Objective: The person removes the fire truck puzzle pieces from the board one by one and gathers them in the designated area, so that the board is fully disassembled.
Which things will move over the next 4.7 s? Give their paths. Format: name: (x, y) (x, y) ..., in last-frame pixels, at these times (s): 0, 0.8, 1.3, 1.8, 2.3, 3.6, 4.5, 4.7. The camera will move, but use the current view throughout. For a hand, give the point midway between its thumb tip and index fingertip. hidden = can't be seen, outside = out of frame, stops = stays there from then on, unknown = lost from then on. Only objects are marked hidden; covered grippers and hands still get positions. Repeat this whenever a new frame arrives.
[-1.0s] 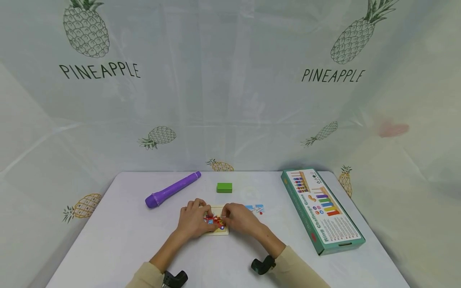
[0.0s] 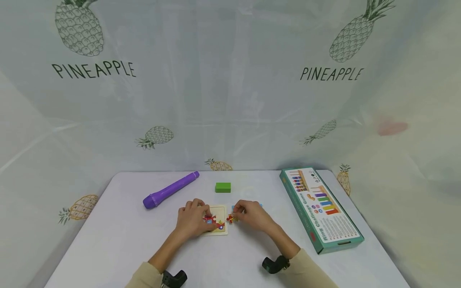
red and yellow hose puzzle piece: (232, 219) (258, 221) (259, 220) (260, 220) (259, 219) (260, 219) hidden hidden
right hand: (235, 218) (262, 220) (264, 219) (265, 219) (264, 219) (265, 222) (245, 217) (233, 218)

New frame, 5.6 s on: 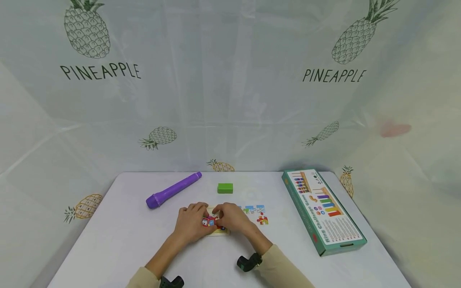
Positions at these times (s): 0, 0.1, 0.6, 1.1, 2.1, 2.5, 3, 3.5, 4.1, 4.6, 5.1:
red and blue window puzzle piece: (213, 221) (213, 220) (214, 220) (214, 220) (245, 216) (253, 221) stops
right hand: (214, 221) (214, 220) (214, 220) (213, 219) (248, 212) (254, 218) (253, 219) (253, 219) (252, 219) (251, 217) (233, 217)

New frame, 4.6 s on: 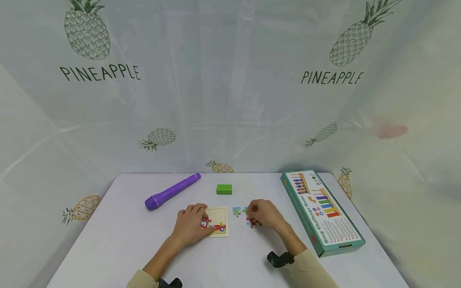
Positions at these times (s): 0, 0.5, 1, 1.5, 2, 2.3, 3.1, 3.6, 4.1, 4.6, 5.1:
truck cab puzzle piece: (205, 222) (205, 222) (205, 222) (204, 222) (204, 222) (204, 222) (204, 223) (204, 223) (213, 218) (232, 218) (237, 222)
right hand: (250, 217) (233, 218) (211, 224) (208, 225) (208, 222) (207, 223) (207, 224) (207, 223) (216, 217) (235, 216) (240, 221)

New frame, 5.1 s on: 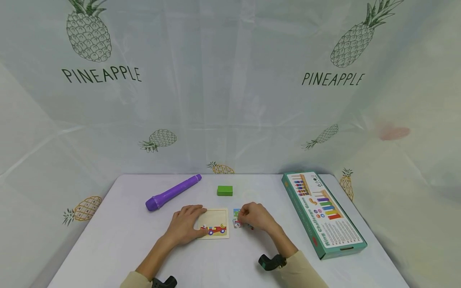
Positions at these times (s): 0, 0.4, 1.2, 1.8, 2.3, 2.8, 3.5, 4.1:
right hand: (240, 222) (241, 222) (241, 223) (241, 224) (241, 223) (233, 225) (223, 233) (223, 234)

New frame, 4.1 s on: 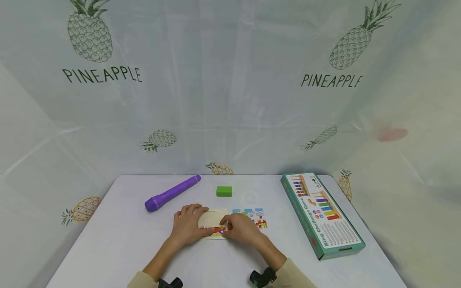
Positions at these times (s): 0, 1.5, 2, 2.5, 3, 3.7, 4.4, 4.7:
rear wheel puzzle piece: (222, 232) (256, 231) (266, 235) stops
right hand: (222, 234) (258, 229) (266, 232) (266, 234) (267, 230) (239, 229) (215, 237) (215, 237)

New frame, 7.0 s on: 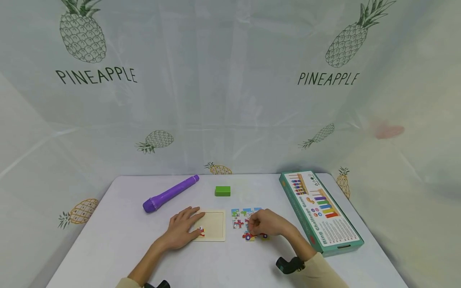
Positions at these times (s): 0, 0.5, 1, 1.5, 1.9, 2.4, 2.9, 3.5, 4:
right hand: (252, 235) (254, 235) (255, 235) (254, 236) (254, 235) (234, 232) (208, 234) (200, 237) (201, 234)

